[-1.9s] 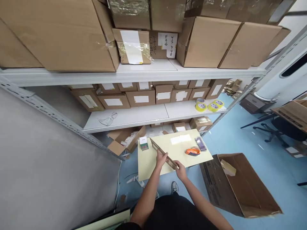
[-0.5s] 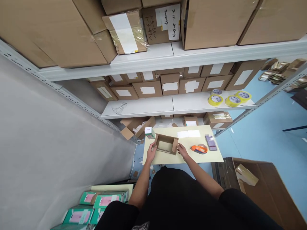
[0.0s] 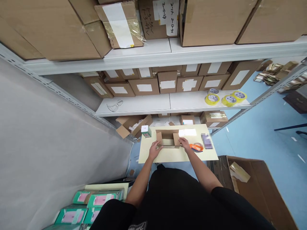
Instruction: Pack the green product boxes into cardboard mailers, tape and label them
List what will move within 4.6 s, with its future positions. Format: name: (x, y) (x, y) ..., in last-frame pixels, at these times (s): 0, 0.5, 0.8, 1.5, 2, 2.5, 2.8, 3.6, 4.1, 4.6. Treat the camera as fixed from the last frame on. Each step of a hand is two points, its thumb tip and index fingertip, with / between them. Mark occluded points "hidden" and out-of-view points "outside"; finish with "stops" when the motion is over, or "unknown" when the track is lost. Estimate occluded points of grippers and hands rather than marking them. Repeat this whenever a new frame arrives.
small brown cardboard mailer box: (167, 139) (169, 138) (170, 139) (168, 138) (168, 139) (169, 146) (175, 142) (174, 150) stops
orange and blue tape dispenser: (196, 147) (196, 147) (196, 147) (192, 145) (193, 148) (196, 150) (199, 142) (180, 146) stops
left hand: (162, 146)/(160, 141) (161, 142)/(157, 136) (163, 141)/(160, 129) (165, 150)/(161, 137) (164, 144)/(162, 134) (162, 152)/(163, 142) (169, 146)/(170, 136) (168, 153)/(170, 141) (177, 149)/(178, 146) (175, 150)/(179, 146)
right hand: (179, 138)/(179, 139) (182, 139)/(178, 138) (177, 143)/(178, 138) (193, 145)/(195, 140) (196, 152)/(195, 148) (194, 150)/(196, 149) (198, 145)/(198, 143) (180, 148)/(179, 147) stops

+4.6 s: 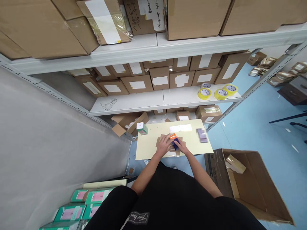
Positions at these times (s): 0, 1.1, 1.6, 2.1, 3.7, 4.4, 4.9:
orange and blue tape dispenser: (174, 141) (171, 141) (170, 140) (169, 141) (198, 148) (189, 148) (190, 139)
left hand: (170, 145)/(173, 141) (157, 137)/(157, 138) (158, 139)/(158, 140) (158, 139)/(159, 141) (163, 140)/(162, 140) (164, 140)/(162, 140) (159, 139)/(158, 139)
right hand: (175, 141)/(173, 141) (171, 138)/(171, 141) (170, 138)/(171, 142) (170, 138)/(171, 141) (195, 145)/(201, 150) (188, 144)/(191, 146) (183, 137)/(183, 140)

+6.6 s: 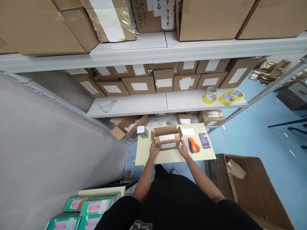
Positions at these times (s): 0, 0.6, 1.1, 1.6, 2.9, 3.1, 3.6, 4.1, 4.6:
small brown cardboard mailer box: (167, 138) (167, 141) (167, 145) (165, 143) (154, 176) (141, 209) outside outside outside
left hand: (161, 147)/(157, 142) (161, 144)/(158, 139) (162, 152)/(158, 148) (163, 152)/(162, 149) (159, 187)/(157, 188) (152, 212)/(150, 214) outside outside outside

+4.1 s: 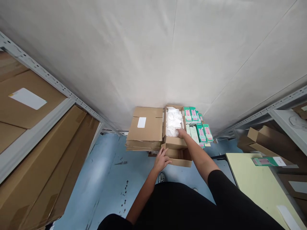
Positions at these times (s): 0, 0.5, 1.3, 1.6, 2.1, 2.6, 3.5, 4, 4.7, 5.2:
small brown cardboard mailer box: (177, 155) (179, 153) (223, 157) (260, 172) outside (298, 187) (296, 183) (296, 183) (288, 187) (289, 189)
green product box: (269, 162) (269, 162) (269, 162) (269, 162) (269, 162) (269, 162) (262, 150) (281, 173) (264, 186) (263, 185)
small white packet: hidden (182, 131) (215, 158) (247, 170) (292, 193) (286, 181) (286, 179) (285, 178) hidden hidden
left hand: (171, 162)/(169, 160) (173, 160)/(172, 158) (205, 164)/(203, 162) (232, 171)/(230, 169) (268, 187)/(267, 186) (266, 169)/(273, 170) (266, 146)/(273, 144) (282, 160)/(291, 157) (259, 175)/(271, 177) (257, 179)/(259, 178)
right hand: (179, 136)/(176, 130) (182, 131)/(180, 130) (229, 156)/(232, 147) (269, 180)/(274, 173) outside (302, 183)/(305, 183) (277, 152)/(279, 153) outside (306, 207)/outside (305, 208)/outside

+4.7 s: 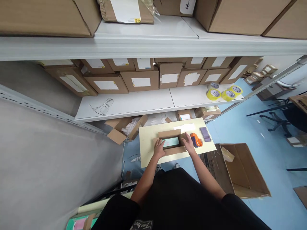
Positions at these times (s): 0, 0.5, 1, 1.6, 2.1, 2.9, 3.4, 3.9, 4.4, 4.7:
small brown cardboard mailer box: (172, 142) (173, 141) (183, 152) (167, 226) outside outside outside outside (168, 220) (180, 172)
green product box: (171, 142) (172, 142) (180, 152) (166, 218) outside outside outside outside (170, 225) (181, 174)
small white packet: hidden hidden hidden hidden hidden outside outside outside (165, 224) (176, 172)
left hand: (166, 153)/(165, 141) (168, 152)/(167, 147) (180, 164)/(178, 161) (176, 227)/(172, 224) outside outside outside outside (173, 226)/(170, 222) (179, 185)/(177, 182)
right hand: (182, 138)/(185, 132) (183, 141)/(183, 134) (191, 146)/(187, 138) (165, 208)/(154, 200) outside outside outside outside (176, 197)/(168, 192) (190, 157)/(185, 149)

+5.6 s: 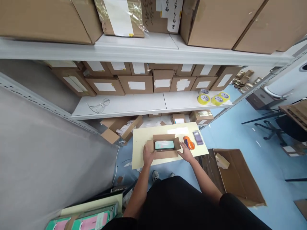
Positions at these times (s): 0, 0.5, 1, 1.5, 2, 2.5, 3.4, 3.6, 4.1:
orange and blue tape dispenser: (189, 143) (189, 143) (189, 143) (189, 143) (189, 143) (187, 141) (185, 139) (184, 138) (171, 141)
left hand: (155, 151)/(148, 144) (160, 162)/(160, 148) (159, 158)/(159, 149) (156, 148)/(155, 138) (159, 152)/(160, 146) (158, 156)/(158, 146) (160, 156)/(159, 146) stops
right hand: (179, 151)/(179, 141) (181, 151)/(185, 142) (169, 156)/(171, 146) (175, 146)/(179, 142) (174, 146)/(177, 141) (186, 144)/(187, 141) (181, 141)/(181, 143) (181, 141)/(179, 141) (170, 143)/(170, 142)

